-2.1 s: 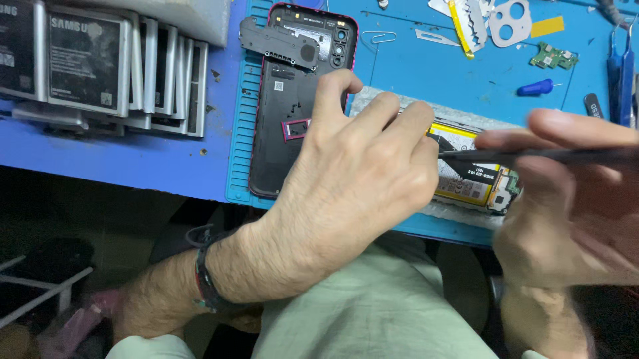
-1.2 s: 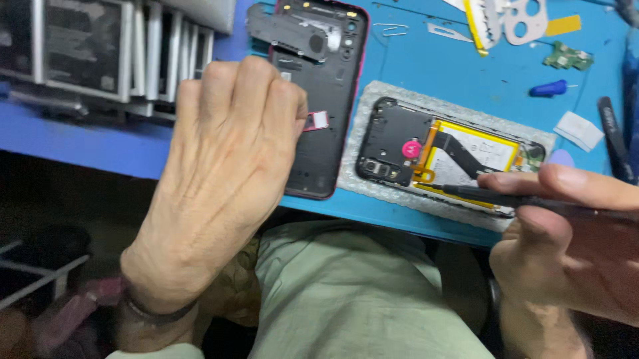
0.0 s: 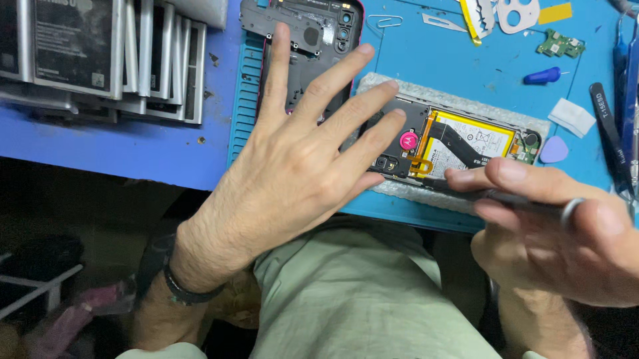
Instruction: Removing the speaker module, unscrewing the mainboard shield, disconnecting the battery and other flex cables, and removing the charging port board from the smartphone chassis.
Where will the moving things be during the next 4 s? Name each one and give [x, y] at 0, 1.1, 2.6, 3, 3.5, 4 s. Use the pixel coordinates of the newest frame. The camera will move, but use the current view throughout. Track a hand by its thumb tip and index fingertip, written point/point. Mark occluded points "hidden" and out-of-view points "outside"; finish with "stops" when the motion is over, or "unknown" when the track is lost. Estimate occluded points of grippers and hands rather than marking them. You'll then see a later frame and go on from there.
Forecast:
black precision screwdriver: [494, 197] [469, 208] [467, 202] [469, 198] [565, 207] [567, 190]
left hand: [386, 177]/[396, 116] [462, 229]/[472, 158] [400, 155]/[392, 174] [398, 148]/[387, 185] [420, 157]/[410, 164] [303, 80]/[307, 100]
right hand: [574, 210]/[498, 170] [487, 257]/[483, 224] [483, 227]/[504, 207] [481, 205]/[544, 207] outside/[623, 178] outside/[620, 167]

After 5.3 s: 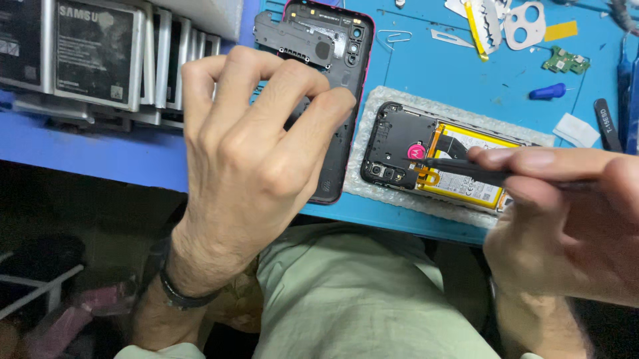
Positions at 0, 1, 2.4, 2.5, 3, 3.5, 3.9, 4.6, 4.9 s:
black precision screwdriver: [499, 177] [470, 170] [510, 197] [514, 202] [523, 201] [519, 194] [532, 194] [552, 185] [543, 186]
opened smartphone chassis with yellow-edged battery: [451, 160] [462, 162] [523, 172] stops
left hand: [301, 79]/[334, 109] [386, 163]/[421, 100] [530, 213]/[516, 174] [501, 210]/[528, 165] [512, 205]/[521, 176] [445, 155]/[463, 152] [465, 145]/[440, 165] [451, 133]/[439, 169] [457, 132]/[441, 169]
right hand: [542, 172]/[630, 168] [499, 163]/[576, 171] [516, 234]/[553, 217] [524, 211]/[557, 202] [556, 191]/[537, 191] [522, 199]/[565, 200] [537, 198]/[577, 197] [579, 201]/[604, 167] [539, 187]/[624, 169]

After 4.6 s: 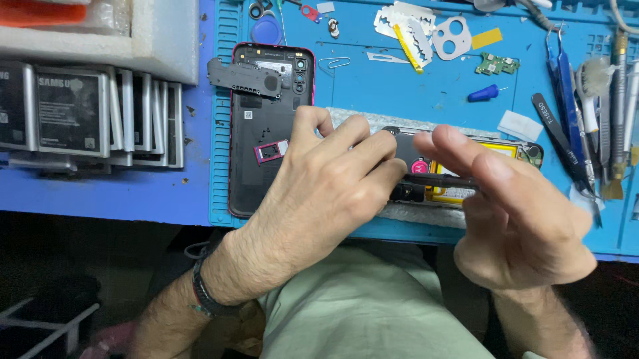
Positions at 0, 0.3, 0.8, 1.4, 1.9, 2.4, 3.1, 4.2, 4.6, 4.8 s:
black precision screwdriver: [454, 182] [455, 183] [532, 171] [514, 172] [513, 173] [521, 161] [454, 139] [428, 144] [418, 149] [444, 134]
left hand: [381, 143]/[376, 177] [384, 142]/[376, 176] [393, 163]/[387, 181] [397, 157]/[387, 177] [259, 122]/[271, 133] [268, 130]/[250, 121] [325, 121]/[360, 122] [438, 151]/[416, 140] [428, 147]/[403, 131] [374, 138]/[387, 114]
right hand: [481, 193]/[487, 161] [461, 183]/[502, 161] [611, 172]/[578, 148] [593, 169]/[573, 167] [593, 168]/[565, 149] [584, 158]/[560, 157] [474, 126]/[541, 117] [460, 139]/[459, 124] [428, 143]/[471, 105] [486, 125]/[484, 82]

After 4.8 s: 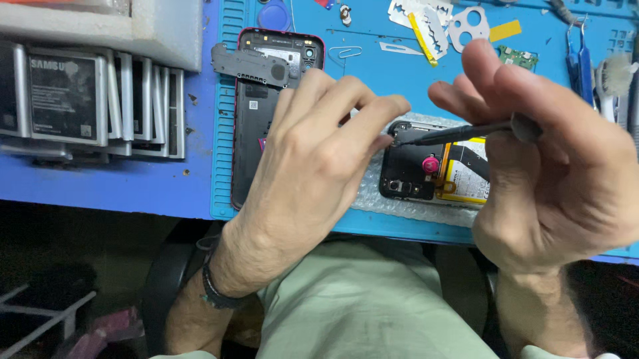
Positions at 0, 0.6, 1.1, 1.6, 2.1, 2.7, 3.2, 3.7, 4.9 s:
black precision screwdriver: [464, 133] [464, 136] [459, 138] [538, 135] [540, 154] [483, 117] [476, 115] [466, 113] [471, 113]
left hand: [387, 134]/[402, 109] [380, 127]/[382, 148] [387, 126]/[381, 147] [381, 121]/[383, 155] [330, 123]/[335, 132] [280, 122]/[268, 107] [432, 133]/[464, 96] [450, 128]/[453, 113] [376, 119]/[392, 128]
right hand: [510, 124]/[512, 78] [476, 115]/[517, 88] [476, 133]/[520, 90] [588, 125]/[636, 79] [632, 151]/[610, 136] [518, 97]/[588, 71] [476, 106]/[514, 80] [493, 92]/[492, 64] [486, 84]/[538, 46]

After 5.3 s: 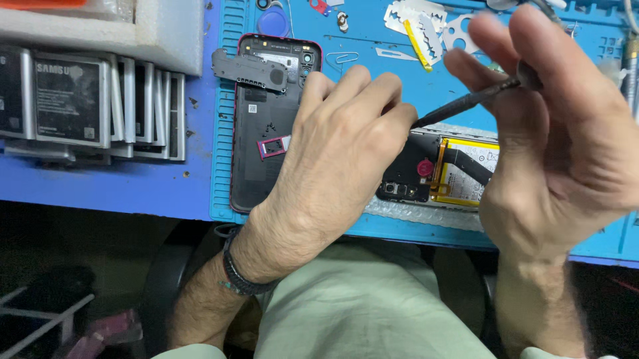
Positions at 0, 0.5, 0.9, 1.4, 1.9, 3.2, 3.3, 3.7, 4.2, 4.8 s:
black precision screwdriver: [477, 98] [479, 109] [544, 141] [537, 150] [460, 132] [423, 148] [418, 141] [417, 149] [426, 143] [428, 149]
left hand: [385, 116]/[386, 131] [383, 116]/[383, 138] [384, 123]/[399, 152] [306, 120]/[299, 126] [265, 126]/[252, 116] [422, 139]/[437, 125] [443, 134]/[413, 129] [393, 156]/[420, 140] [429, 160]/[401, 140] [373, 156]/[374, 116]
right hand: [509, 92]/[533, 28] [502, 82]/[568, 36] [628, 138]/[616, 101] [625, 145]/[601, 124] [482, 115]/[551, 97] [421, 117]/[447, 112] [447, 116]/[457, 101] [443, 139]/[450, 131] [448, 140]/[458, 123] [447, 127]/[453, 118]

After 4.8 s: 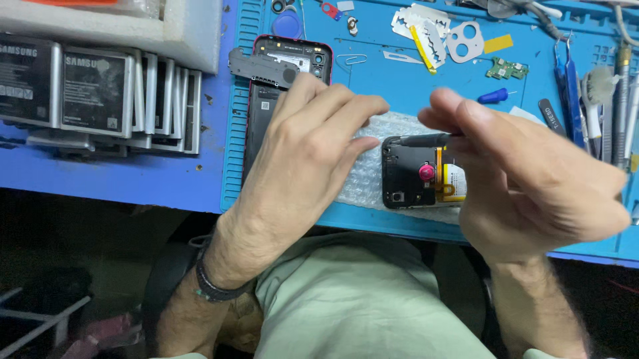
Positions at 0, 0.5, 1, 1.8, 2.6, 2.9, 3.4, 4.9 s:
black precision screwdriver: [439, 140] [446, 133] [480, 132] [537, 154] [496, 188] [513, 183] [479, 163] [436, 144]
opened smartphone chassis with yellow-edged battery: [459, 172] [460, 169] [464, 168] [468, 171] [463, 170] [461, 157] [459, 156] [450, 158]
left hand: [384, 151]/[387, 111] [375, 134]/[385, 141] [367, 127]/[371, 150] [315, 106]/[327, 128] [411, 216]/[372, 138] [397, 189]/[380, 128] [395, 187]/[379, 126] [425, 161]/[432, 118]
right hand: [457, 120]/[463, 110] [458, 140]/[472, 100] [518, 112]/[544, 86] [602, 151]/[599, 125] [533, 179]/[567, 187] [557, 168]/[546, 184] [518, 157]/[570, 154] [463, 136]/[463, 121]

